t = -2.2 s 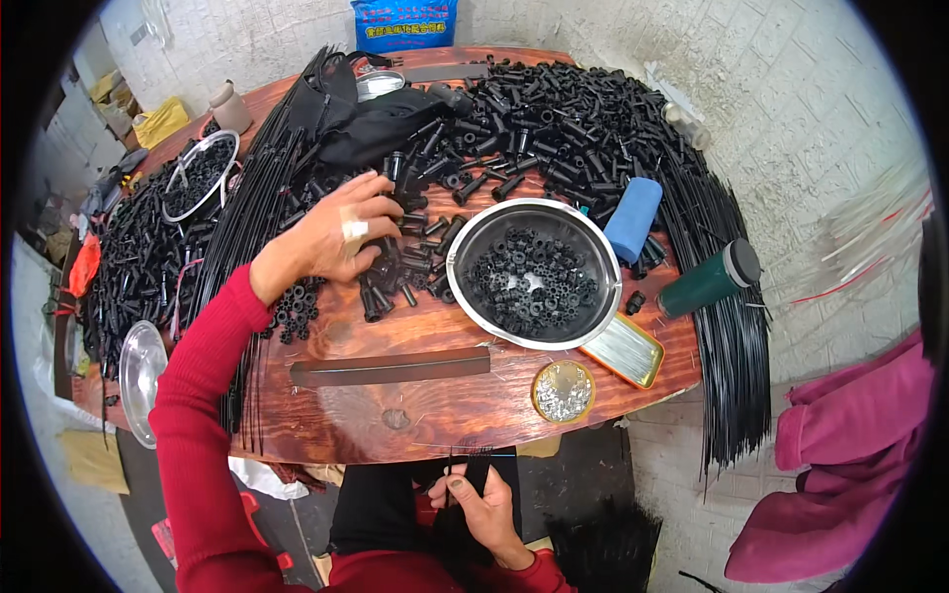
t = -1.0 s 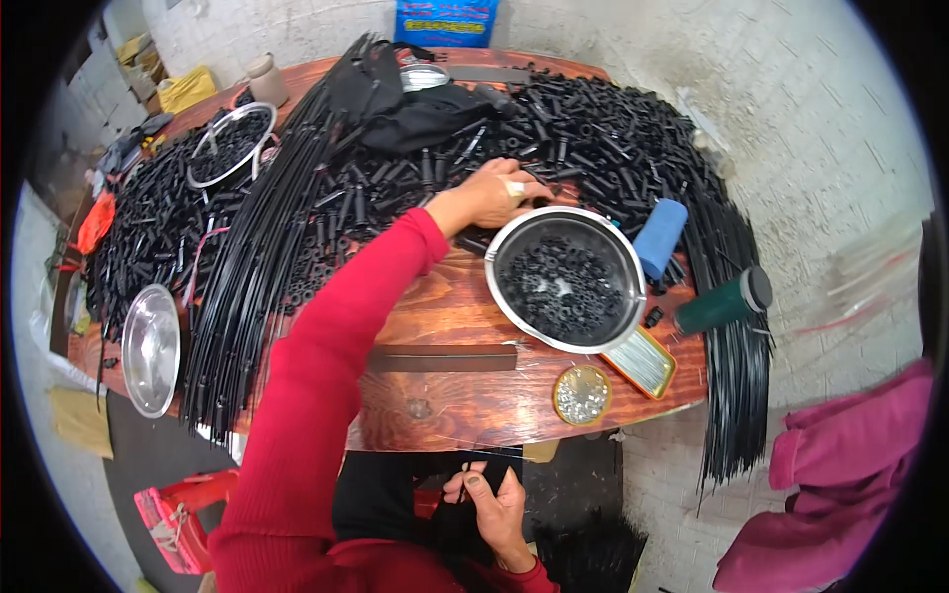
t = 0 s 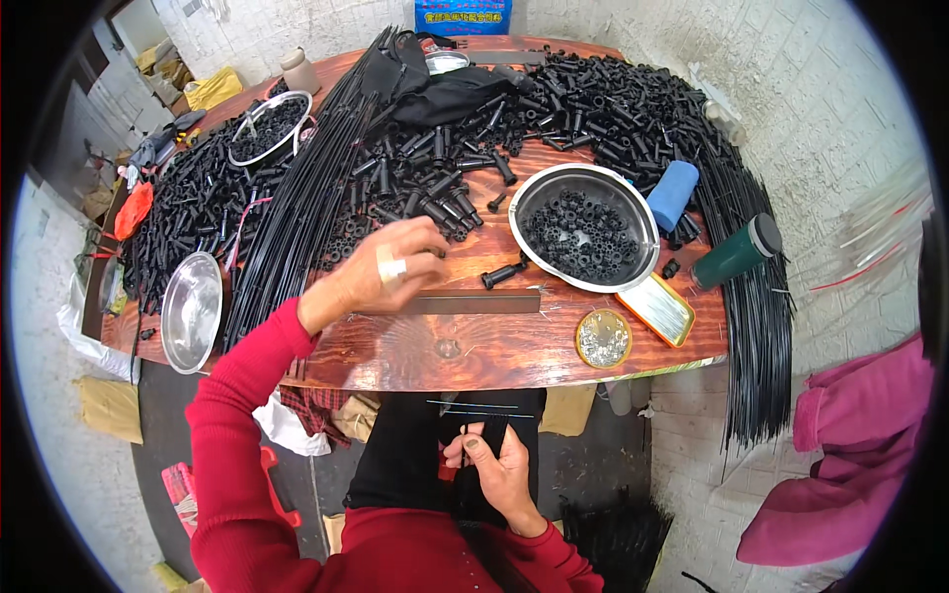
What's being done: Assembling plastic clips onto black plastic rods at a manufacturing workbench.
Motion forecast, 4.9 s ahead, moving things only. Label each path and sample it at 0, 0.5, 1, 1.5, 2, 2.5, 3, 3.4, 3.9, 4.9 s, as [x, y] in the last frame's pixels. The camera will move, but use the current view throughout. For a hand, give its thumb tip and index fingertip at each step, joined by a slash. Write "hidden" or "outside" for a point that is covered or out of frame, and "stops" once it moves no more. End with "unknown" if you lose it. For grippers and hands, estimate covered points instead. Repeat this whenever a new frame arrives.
bundle of thin black rods with wires: [480, 511] [467, 520] [467, 512] [490, 428] [497, 411] [493, 410] [487, 428] [469, 526] [450, 555] [459, 547]
black plastic tube clip: [501, 276] [495, 256] [411, 235] [437, 268] [437, 268] [437, 268] [437, 268] [437, 268] hidden hidden
left hand: [428, 274]/[439, 266] [487, 285]/[500, 266] [407, 243]/[402, 235] [541, 165]/[557, 141] [587, 176]/[603, 150] [597, 188]/[601, 163] [508, 185]/[522, 172] [409, 213]/[429, 196] [450, 275]/[463, 261] [455, 229]/[460, 217]
right hand: [471, 436]/[467, 432] [448, 446]/[446, 441] [448, 441]/[446, 436] [469, 426]/[466, 420] [478, 408]/[475, 403] [473, 408]/[469, 402] [465, 420]/[462, 416] [449, 446]/[446, 439] [424, 468]/[423, 461] [433, 456]/[430, 450]

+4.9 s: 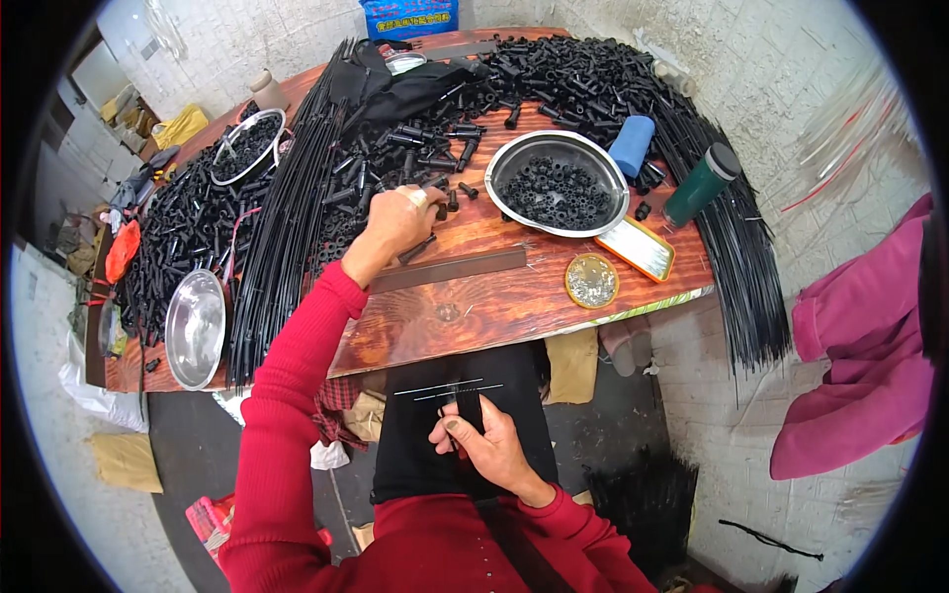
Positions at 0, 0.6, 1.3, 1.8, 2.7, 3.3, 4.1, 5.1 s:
bundle of thin black rods with wires: [492, 507] [505, 510] [504, 498] [503, 498] [454, 516] [460, 513] stops
black plastic sleeve clip: hidden [439, 172] [456, 188] [445, 193] [373, 381] [379, 377] [382, 392] [382, 395]
left hand: [437, 206]/[441, 196] [439, 187]/[443, 169] [466, 195]/[441, 183] [457, 205]/[454, 210] [387, 391]/[400, 377] [396, 389]/[406, 375] [398, 405]/[413, 369] [393, 409]/[416, 372]
right hand: [451, 417]/[447, 412] [463, 419]/[458, 414] [465, 418]/[460, 413] [467, 404]/[461, 402] [423, 420]/[425, 418] stops

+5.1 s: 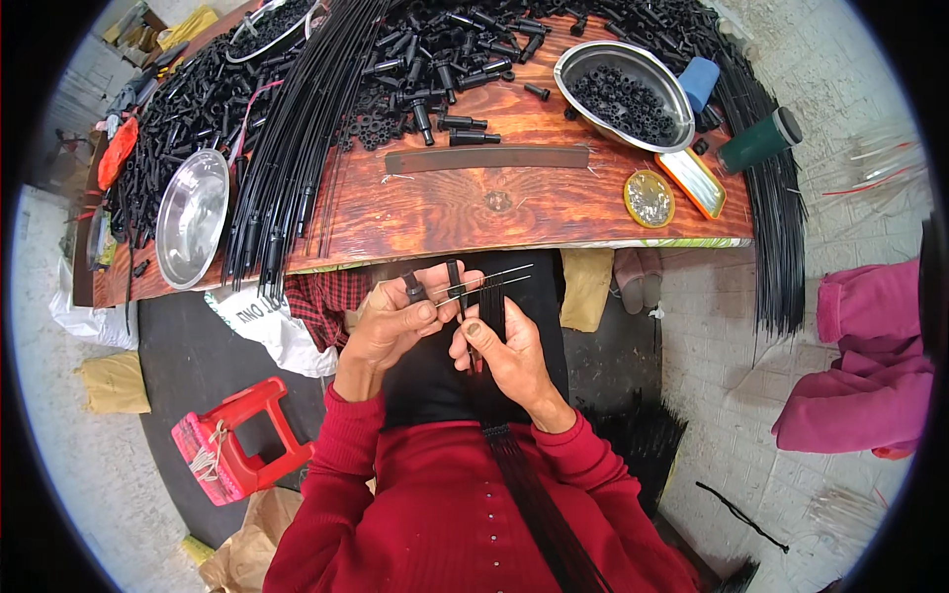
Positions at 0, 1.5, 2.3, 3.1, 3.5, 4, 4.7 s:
left hand: [430, 306]/[456, 266] [453, 285]/[455, 262] [446, 281]/[451, 259] [445, 279]/[449, 259] [442, 284]/[448, 262] stops

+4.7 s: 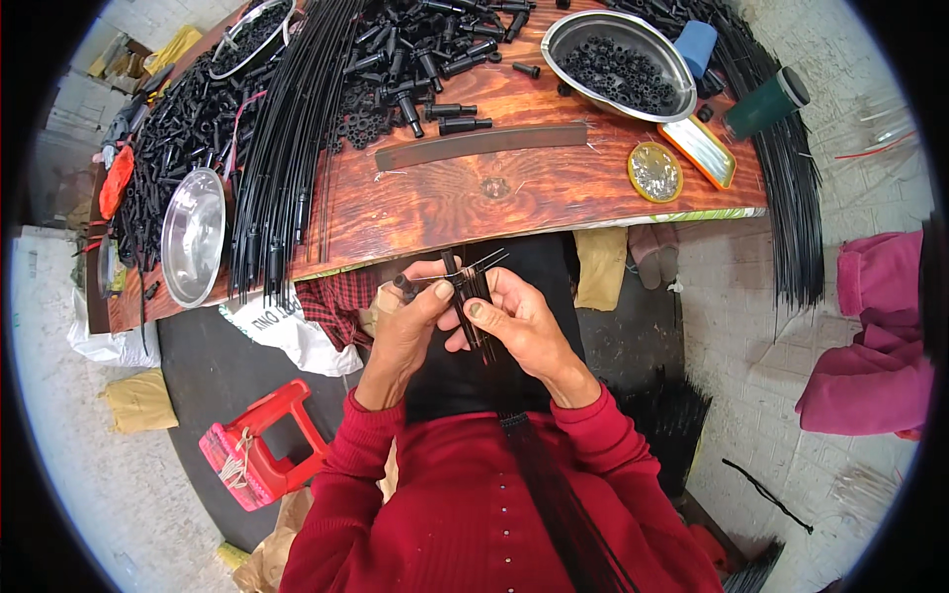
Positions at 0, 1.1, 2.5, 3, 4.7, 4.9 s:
black plastic sleeve clip: [405, 288] [416, 285] [418, 296] [401, 275] [407, 241] [403, 247]
left hand: [443, 284]/[448, 265] [455, 280]/[462, 261] [445, 272]/[441, 272] [439, 269]/[441, 273] [408, 243]/[430, 222] [411, 250]/[426, 224]
right hand: [470, 301]/[463, 300] [481, 285]/[459, 279] [477, 283]/[459, 280] [475, 282]/[457, 279] [451, 299]/[436, 298] [451, 300]/[436, 298]

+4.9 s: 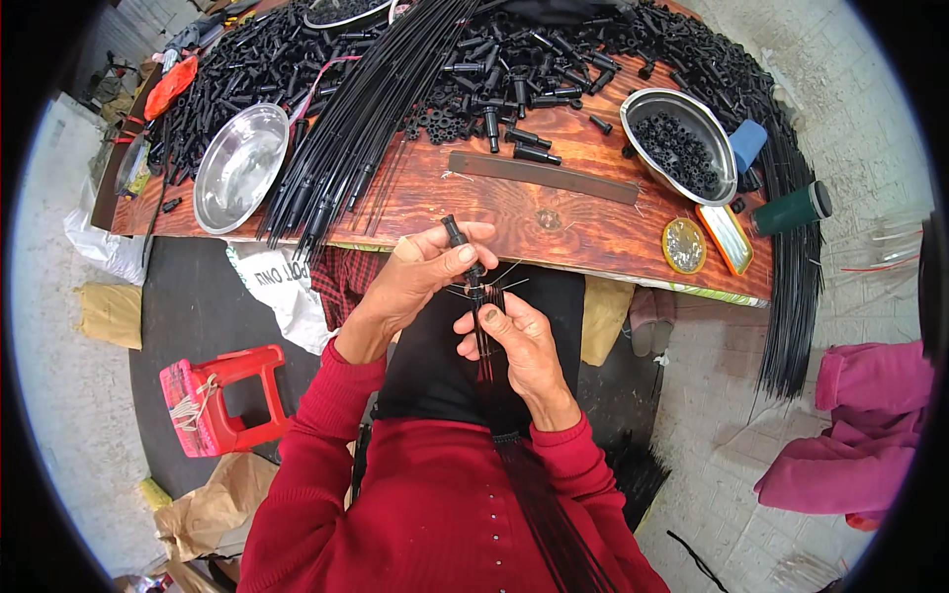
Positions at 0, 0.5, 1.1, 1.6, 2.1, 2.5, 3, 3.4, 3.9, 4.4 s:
black plastic sleeve clip: [460, 245] [458, 250] [463, 246] [466, 249] [469, 250] [467, 253] [461, 259] [460, 260] [464, 262] [453, 275]
left hand: [470, 249]/[485, 231] [463, 259]/[474, 208] [465, 258]/[473, 209] [469, 264]/[483, 215] [471, 268]/[483, 216] [470, 274]/[479, 221] [461, 281]/[468, 227] [465, 297]/[470, 229] [466, 298]/[471, 230] [452, 311]/[468, 251]

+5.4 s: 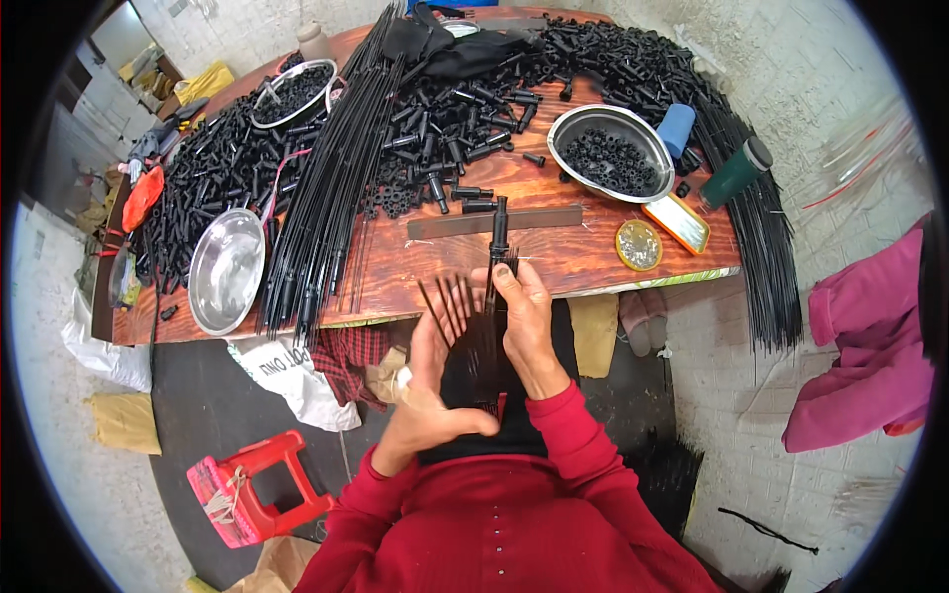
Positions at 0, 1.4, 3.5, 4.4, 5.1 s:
bundle of thin black rods with wires: [482, 356] [445, 339] [461, 350] stops
black plastic sleeve clip: [500, 227] [429, 250] [446, 267] [444, 276] [454, 276]
left hand: [504, 425]/[440, 291] [437, 281]/[438, 261] [447, 292]/[451, 267] [443, 306]/[450, 279] [452, 307]/[459, 282]
right hand: [501, 267]/[493, 263] [452, 302]/[459, 302] [461, 314]/[463, 312] [461, 318]/[462, 316] [464, 325]/[468, 321]

